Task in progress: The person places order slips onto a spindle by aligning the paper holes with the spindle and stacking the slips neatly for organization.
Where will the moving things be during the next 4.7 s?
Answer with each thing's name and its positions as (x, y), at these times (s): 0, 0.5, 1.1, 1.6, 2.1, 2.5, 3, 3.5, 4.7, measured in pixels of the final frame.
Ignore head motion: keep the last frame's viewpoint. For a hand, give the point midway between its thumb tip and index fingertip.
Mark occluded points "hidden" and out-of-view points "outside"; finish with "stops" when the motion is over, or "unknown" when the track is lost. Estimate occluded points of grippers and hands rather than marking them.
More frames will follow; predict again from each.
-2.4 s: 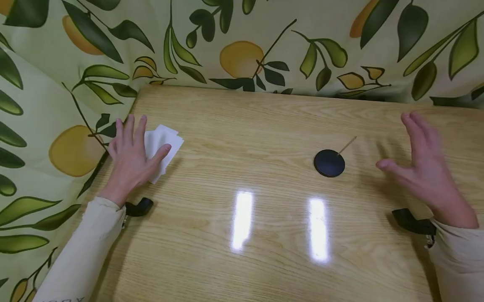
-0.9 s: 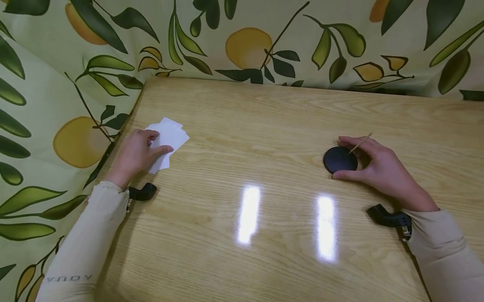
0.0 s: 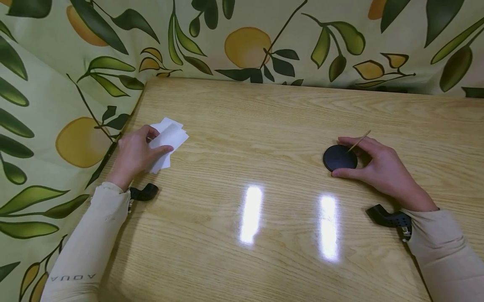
white paper order slip: (165, 143) (168, 143) (177, 141) (201, 133) (227, 130) (242, 140) (256, 133) (270, 126) (305, 130)
left hand: (164, 142) (160, 137) (167, 125) (192, 121) (215, 118) (234, 121) (250, 117) (263, 116) (293, 122)
right hand: (339, 158) (340, 159) (341, 160) (340, 161) (333, 163) (333, 163) (333, 163) (334, 161) (347, 126)

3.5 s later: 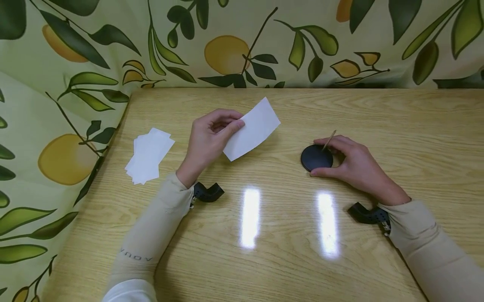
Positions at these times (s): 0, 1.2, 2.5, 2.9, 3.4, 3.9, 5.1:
white paper order slip: (250, 130) (283, 131) (301, 123) (300, 127) (301, 128) (297, 130) (294, 139)
left hand: (244, 120) (271, 125) (267, 126) (268, 127) (269, 128) (267, 128) (270, 133)
right hand: (317, 159) (323, 125) (350, 123) (350, 126) (350, 128) (345, 132) (336, 143)

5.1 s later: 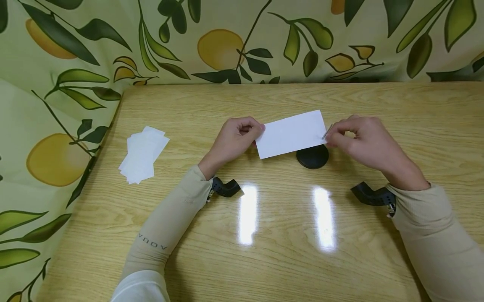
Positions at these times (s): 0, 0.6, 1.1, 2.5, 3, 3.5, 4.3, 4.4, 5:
white paper order slip: (290, 134) (289, 138) (287, 143) (287, 148) stops
left hand: (266, 129) (266, 134) (265, 139) (265, 145) (261, 145) (242, 138) (193, 127) (189, 126) (161, 126)
right hand: (332, 137) (328, 144) (325, 147) (327, 154) (328, 156) (328, 144) (316, 149) (315, 148) (316, 153)

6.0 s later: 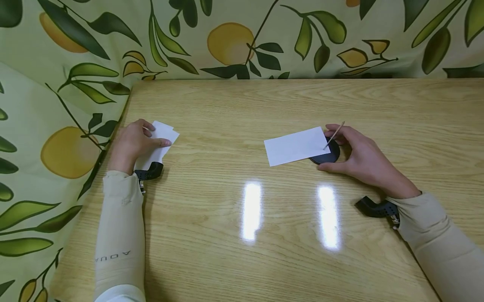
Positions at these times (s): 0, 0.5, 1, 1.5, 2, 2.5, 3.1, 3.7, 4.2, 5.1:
white paper order slip: (158, 146) (159, 145) (159, 146) (160, 143) (164, 139) (167, 138) (182, 135) (199, 136) (225, 137) (265, 136)
left hand: (162, 136) (163, 138) (159, 134) (158, 134) (162, 125) (168, 127) (178, 122) (189, 125) (209, 127) (241, 122)

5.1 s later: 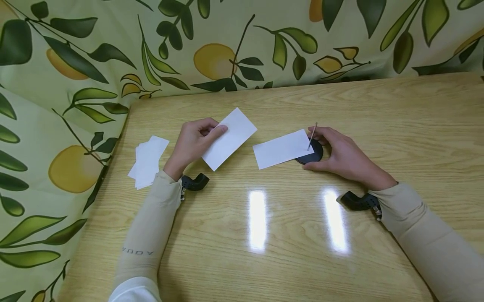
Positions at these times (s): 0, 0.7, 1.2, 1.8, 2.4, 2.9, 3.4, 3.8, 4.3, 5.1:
white paper order slip: (228, 139) (251, 130) (257, 131) (263, 138) (277, 112) (280, 115) (281, 119) (282, 121) stops
left hand: (226, 130) (247, 121) (253, 123) (259, 130) (247, 126) (244, 127) (247, 128) (249, 129) stops
right hand: (309, 148) (310, 147) (329, 122) (302, 133) (321, 119) (324, 121) (325, 123) (326, 124) stops

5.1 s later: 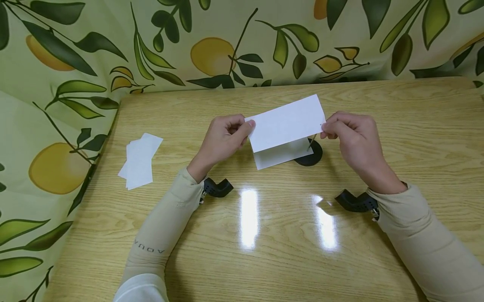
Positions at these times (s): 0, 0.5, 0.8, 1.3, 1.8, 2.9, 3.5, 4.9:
white paper order slip: (286, 122) (286, 126) (285, 128) (285, 131) (284, 136) (283, 144) (283, 146) (283, 148)
left hand: (251, 132) (252, 133) (252, 135) (253, 138) (254, 141) (257, 148) (259, 150) (259, 152)
right hand: (330, 128) (329, 130) (327, 131) (324, 134) (321, 138) (318, 148) (319, 152) (323, 154)

